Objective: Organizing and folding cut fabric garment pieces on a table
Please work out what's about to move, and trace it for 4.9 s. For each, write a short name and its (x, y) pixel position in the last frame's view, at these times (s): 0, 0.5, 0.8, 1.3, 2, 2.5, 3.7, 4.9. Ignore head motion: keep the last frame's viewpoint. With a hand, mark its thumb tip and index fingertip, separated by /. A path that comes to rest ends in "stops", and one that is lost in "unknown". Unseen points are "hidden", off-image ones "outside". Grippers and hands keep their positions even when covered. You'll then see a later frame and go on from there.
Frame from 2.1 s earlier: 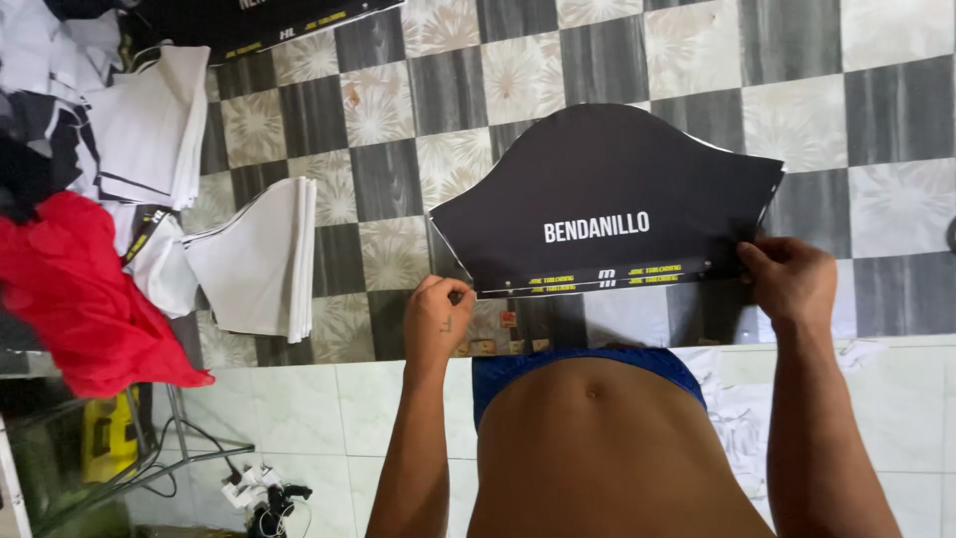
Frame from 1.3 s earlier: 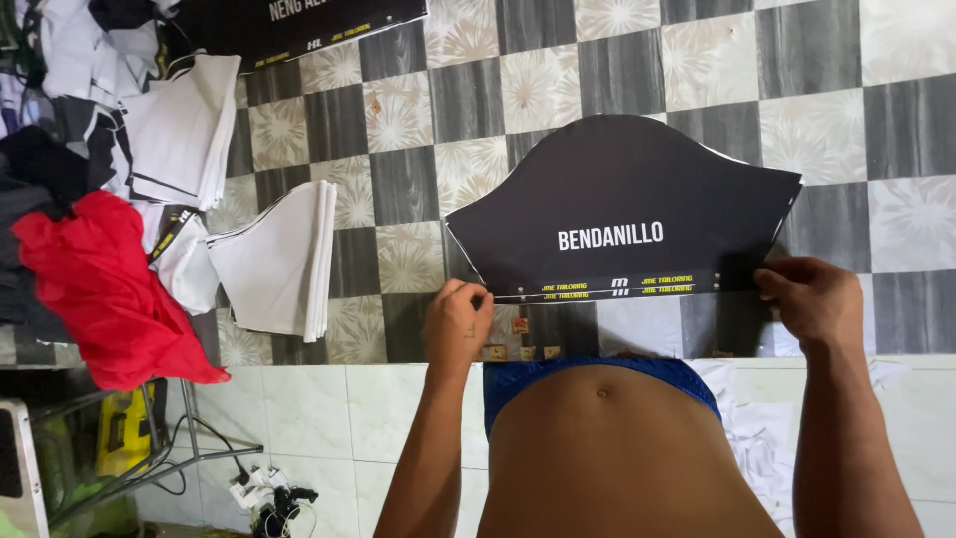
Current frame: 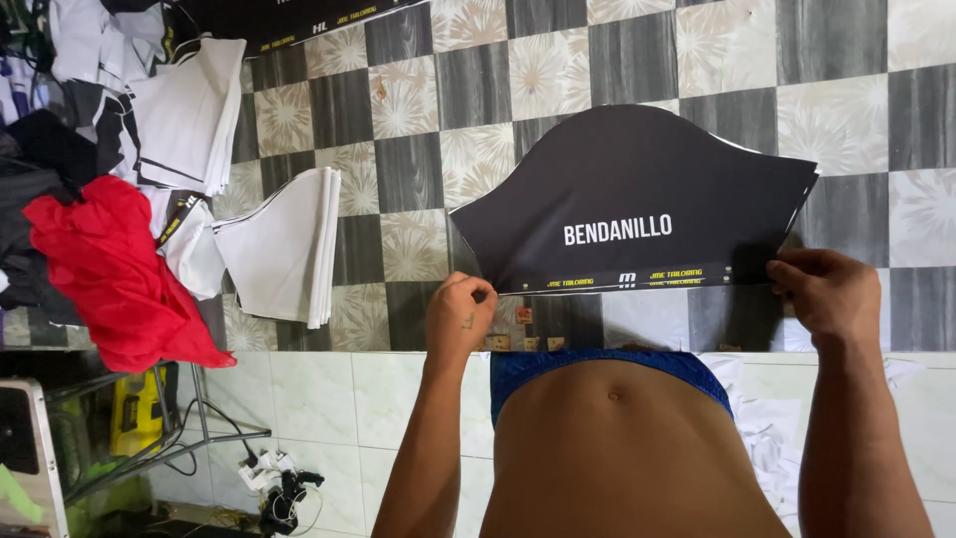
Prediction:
black BENDANILLO sleeve pieces with white backs: (627, 205) (620, 209) (617, 214) (620, 213) (616, 209) (624, 210) (577, 237) (596, 227)
left hand: (490, 294)/(492, 299) (493, 295)/(488, 286) (496, 298)/(490, 295) (501, 296)/(492, 280) (780, 263)/(776, 261) (749, 266)/(747, 247) (506, 297)/(507, 315) (629, 304)/(629, 304)
right hand: (772, 267)/(777, 258) (768, 273)/(783, 263) (774, 281)/(781, 271) (787, 257)/(802, 255) (809, 182)/(811, 177) (778, 145)/(786, 140) (532, 205)/(540, 197) (669, 120)/(683, 113)

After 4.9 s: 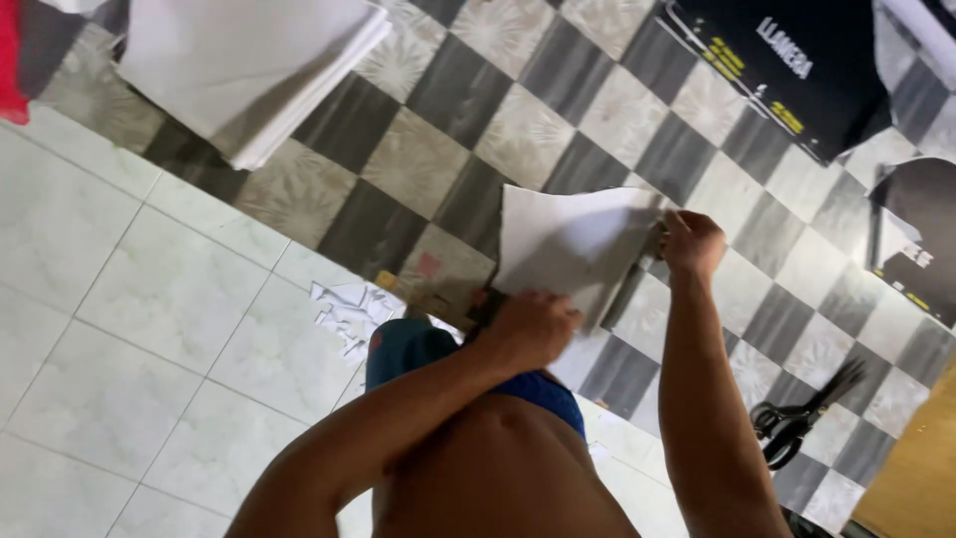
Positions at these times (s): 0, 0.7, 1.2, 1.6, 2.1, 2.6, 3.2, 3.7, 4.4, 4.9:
black BENDANILLO sleeve pieces with white backs: (572, 254) (574, 250) (642, 256) (316, 56) (217, 23) (242, 41) (245, 27) stops
plain black sleeve piece with white back: hidden hidden hidden outside outside outside outside outside (538, 160) (536, 163)
left hand: (571, 331)/(568, 330) (610, 330)/(596, 348) (586, 364)/(576, 361) (211, 146)/(203, 144) (185, 113)/(175, 112) (236, 152)/(225, 153) (224, 22)/outside outside (459, 182)/(465, 151) (501, 198)/(500, 197)
right hand: (663, 212)/(670, 214) (652, 202)/(655, 196) (688, 154)/(700, 156) outside outside (378, 21)/(398, 24) (422, 91)/(425, 90) (434, 109)/(437, 107) (577, 247)/(591, 232) (595, 265)/(598, 255)

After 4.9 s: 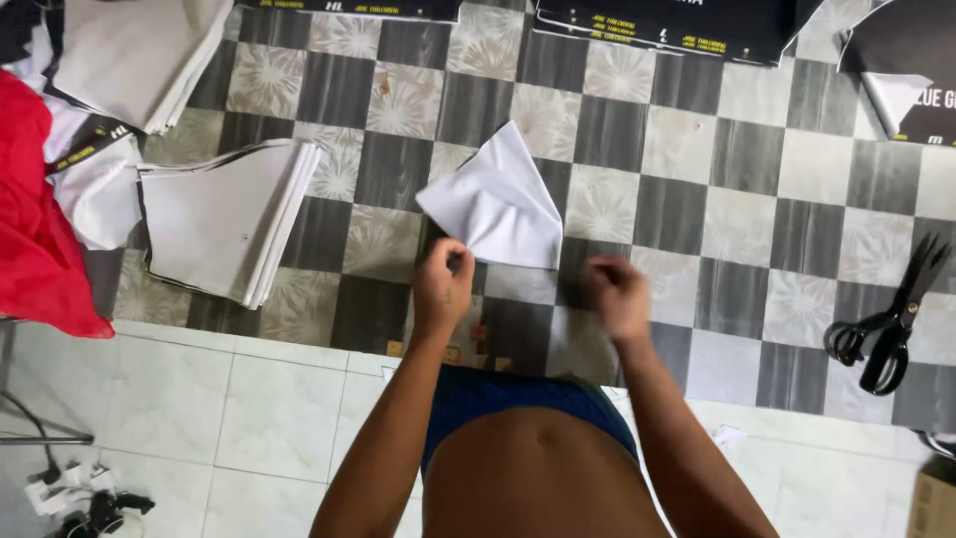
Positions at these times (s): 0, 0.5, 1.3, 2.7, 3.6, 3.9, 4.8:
plain black sleeve piece with white back: (496, 206) (495, 214) (500, 184) (462, 168) (605, 63) (583, 124) (623, 205)
left hand: (469, 253)/(466, 253) (486, 282)/(468, 260) (366, 160)/(377, 149) (365, 262)/(365, 250) (410, 96)/(404, 72) (438, 174)/(445, 165) unknown
right hand: (587, 272)/(586, 262) (479, 277)/(482, 275) (676, 202)/(677, 218) (523, 222)/(529, 214) (737, 141)/(750, 141) (663, 208)/(675, 201) (779, 164)/(773, 167)

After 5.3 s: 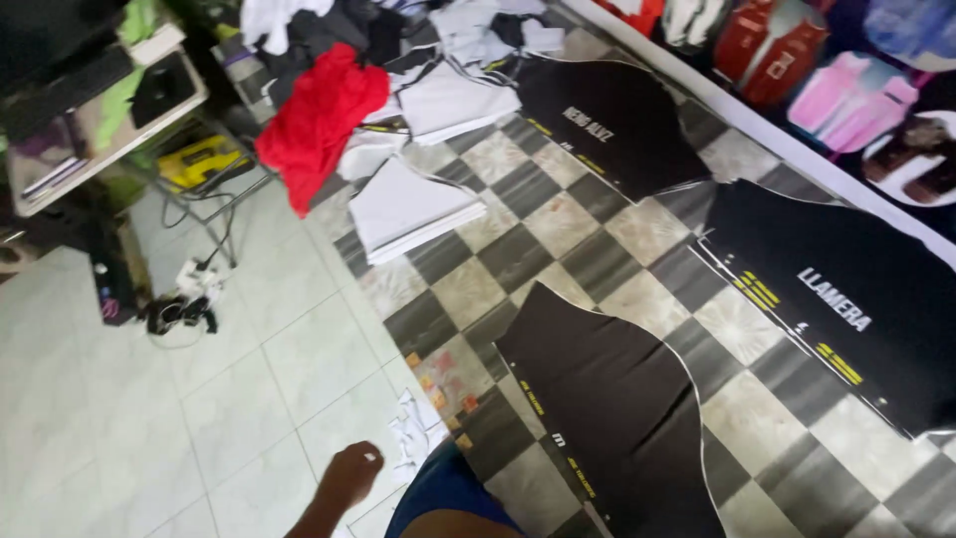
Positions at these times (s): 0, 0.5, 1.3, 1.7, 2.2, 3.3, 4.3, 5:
black BLUE GF sleeve piece with white back: hidden hidden outside (741, 465) (623, 417) (609, 421) (607, 417) (608, 408)
left hand: (376, 460)/(385, 458) (657, 496)/(645, 505) (657, 456)/(656, 451) (608, 287)/(595, 290) (528, 338)/(527, 329) (518, 311)/(519, 304) (533, 296)/(534, 291) (539, 292)/(542, 270)

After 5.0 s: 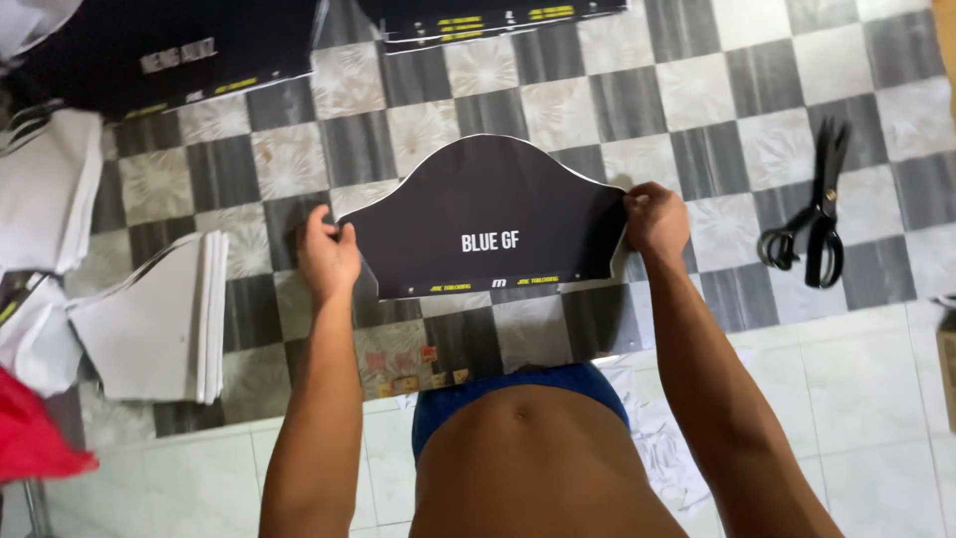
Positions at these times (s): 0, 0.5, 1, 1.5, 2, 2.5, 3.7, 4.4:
black BLUE GF sleeve piece with white back: (487, 221) (482, 225) (492, 224) (478, 222) (458, 225) (451, 229) (452, 227) (440, 222)
left hand: (351, 224)/(328, 208) (621, 294)/(621, 290) (615, 277)/(613, 275) (564, 263)/(560, 255) (419, 272)/(410, 263) (404, 288)/(408, 295) (348, 234)/(338, 234) (442, 248)/(430, 247)
right hand: (628, 201)/(629, 195) (630, 204)/(636, 201) (642, 205)/(645, 202) (585, 191)/(588, 189) (422, 202)/(417, 188) (388, 211)/(386, 194) (482, 153)/(493, 151) (479, 149)/(489, 156)

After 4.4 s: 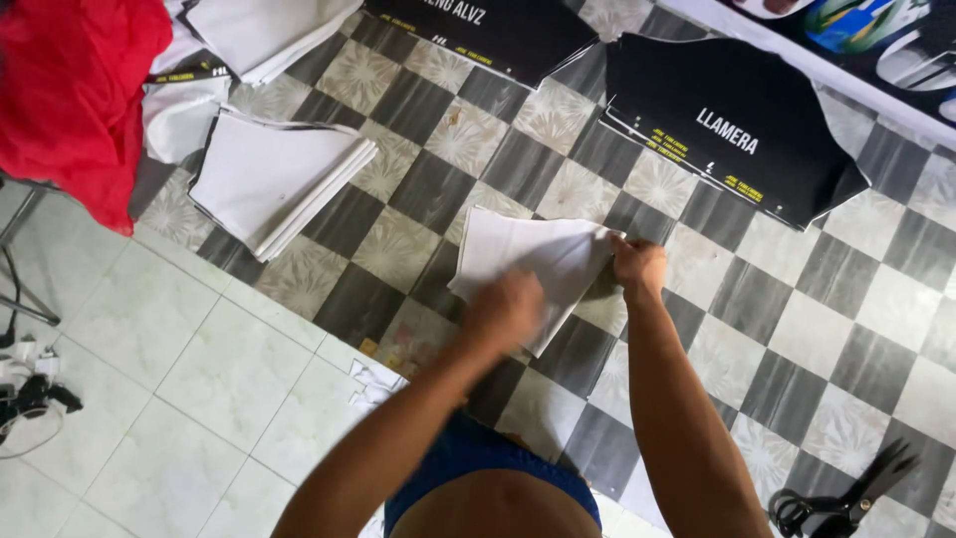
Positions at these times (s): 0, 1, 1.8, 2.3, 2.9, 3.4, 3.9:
black BLUE GF sleeve piece with white back: (538, 269) (441, 241) (304, 190) (286, 179) (292, 194) stops
crumpled white sleeve piece with black hem: (182, 111) (182, 111) (182, 111) (182, 111) (209, 121) (89, 43) (96, 57)
left hand: (538, 295)/(528, 287) (330, 259)/(348, 255) (247, 243)/(253, 239) (248, 234)/(253, 224) (158, 73)/(153, 52) outside outside
right hand: (613, 241)/(614, 251) (461, 149)/(471, 149) (355, 149)/(369, 148) (390, 177)/(392, 182) (418, 185)/(419, 190) (401, 178)/(400, 184) (404, 182)/(403, 186)

